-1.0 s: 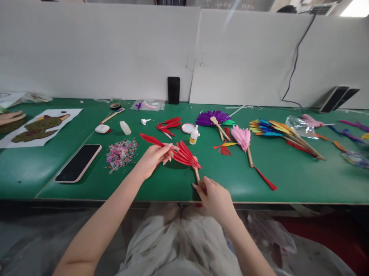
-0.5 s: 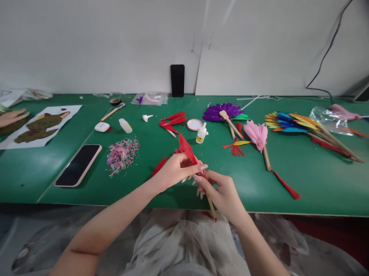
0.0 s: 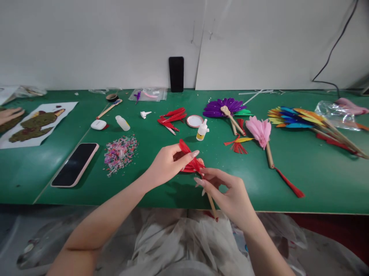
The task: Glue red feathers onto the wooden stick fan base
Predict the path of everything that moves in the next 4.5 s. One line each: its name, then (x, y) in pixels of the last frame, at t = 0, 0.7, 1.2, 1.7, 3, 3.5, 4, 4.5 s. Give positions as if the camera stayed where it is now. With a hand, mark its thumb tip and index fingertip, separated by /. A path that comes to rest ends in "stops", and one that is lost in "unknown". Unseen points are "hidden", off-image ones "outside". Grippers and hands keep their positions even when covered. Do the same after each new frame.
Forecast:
red feather: (188, 153) (195, 161) (198, 157) (189, 142) (192, 152) stops
left hand: (199, 154)/(195, 161) (205, 163)/(204, 168) (207, 158)/(200, 168) (189, 135)/(189, 140) (194, 148)/(189, 149) (188, 141)/(185, 145) (182, 135)/(183, 142) (172, 129)/(171, 130)
right hand: (199, 180)/(197, 176) (194, 185)/(195, 186) (195, 183)/(195, 182) (224, 171)/(220, 172) (199, 175)/(199, 159) stops

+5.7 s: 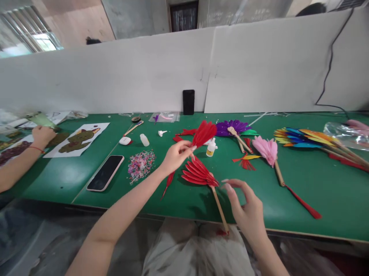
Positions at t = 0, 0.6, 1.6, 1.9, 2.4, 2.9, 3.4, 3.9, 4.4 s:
bunch of red feathers: (203, 134) (232, 186) (182, 138) stops
red feather: hidden hidden (173, 222) (222, 252) outside outside outside (207, 221) (208, 162)
left hand: (195, 148)/(194, 149) (222, 216)/(216, 227) (163, 247)/(177, 248) (193, 262)/(193, 272) (187, 265)/(189, 234) outside/(182, 258) outside/(213, 272) (214, 207)/(209, 208) (212, 155)/(210, 153)
right hand: (227, 186)/(224, 184) (229, 202)/(232, 231) (185, 141)/(184, 141) (201, 233)/(190, 239) (245, 274)/(219, 253) outside outside/(219, 268) (213, 233)/(222, 251) (217, 188)/(221, 171)

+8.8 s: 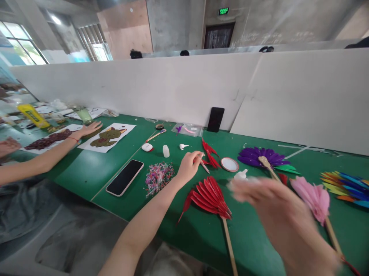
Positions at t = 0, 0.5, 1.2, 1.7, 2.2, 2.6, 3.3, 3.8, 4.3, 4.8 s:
red feather: hidden (193, 158) (193, 158) (193, 158) (193, 158) (193, 158) (199, 160) (197, 160) (218, 170) (222, 174)
left hand: (201, 157)/(204, 156) (216, 166)/(221, 160) (207, 163)/(212, 163) (206, 163)/(212, 164) (203, 160)/(208, 160) (212, 161)/(214, 160) (192, 158)/(189, 162) (196, 162)/(194, 163) (211, 164)/(212, 177) (211, 163)/(212, 168)
right hand: (289, 224)/(265, 203) (259, 171)/(229, 170) (225, 181)/(213, 173) (225, 182)/(212, 173) unknown

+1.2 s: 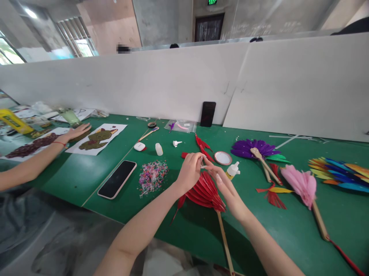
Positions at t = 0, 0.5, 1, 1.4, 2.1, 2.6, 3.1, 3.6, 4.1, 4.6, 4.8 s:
red feather: (185, 156) (185, 156) (185, 156) (185, 156) (192, 157) (191, 156) (210, 165) (214, 168) (199, 158) (192, 155) (190, 155)
left hand: (200, 159)/(205, 159) (199, 159)/(205, 160) (196, 156)/(201, 156) (204, 156)/(206, 155) (186, 154)/(183, 159) (190, 159)/(188, 160) (204, 160)/(205, 172) (203, 159)/(205, 163) (190, 151)/(192, 151) (181, 144)/(182, 143) (178, 143)/(178, 142)

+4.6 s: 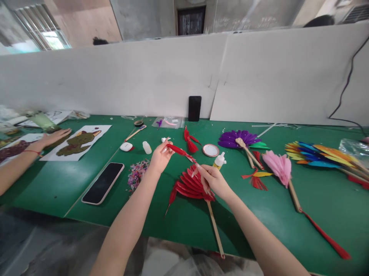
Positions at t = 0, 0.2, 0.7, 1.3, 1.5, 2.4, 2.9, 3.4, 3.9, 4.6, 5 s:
red feather: (179, 151) (178, 150) (174, 135) (187, 159) (185, 160) (179, 171) (171, 174) (171, 171) (171, 168) (177, 168) (180, 167)
red feather: (206, 187) (206, 186) (190, 148) hidden hidden hidden hidden hidden hidden hidden hidden
red feather: hidden hidden hidden hidden hidden hidden (198, 179) (222, 196) (189, 160) hidden hidden
left hand: (168, 141)/(169, 140) (165, 140)/(165, 139) (167, 139)/(166, 146) (184, 148)/(191, 154) (194, 159)/(192, 167) (191, 163)/(191, 168) (185, 170)/(177, 176) unknown
right hand: (197, 165)/(194, 176) (197, 166)/(194, 178) (184, 150)/(191, 137) (196, 148)/(199, 155) (192, 154)/(197, 160) (189, 159)/(199, 168) (185, 174)/(190, 181) (193, 181)/(209, 185) (198, 149)/(197, 143) (192, 155)/(189, 150) (195, 153)/(192, 148)

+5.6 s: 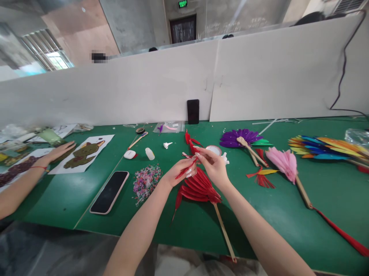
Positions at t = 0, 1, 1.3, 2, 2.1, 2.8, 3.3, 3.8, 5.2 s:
red feather: (185, 170) (192, 164) (190, 167) (191, 164) (189, 165) (186, 166) (187, 164) (188, 163) (189, 161)
left hand: (195, 160)/(190, 170) (180, 160)/(181, 173) (126, 182)/(126, 197) (195, 168)/(195, 174) (196, 165)/(197, 171) (190, 165)/(189, 173) (188, 164)/(187, 172) stops
right hand: (197, 155)/(194, 149) (202, 151)/(200, 147) (200, 153)/(197, 150) (195, 158)/(196, 152) (195, 157)/(196, 152) (189, 164)/(191, 164) (189, 165)/(191, 165) (191, 161)/(191, 161) (190, 162)/(189, 162)

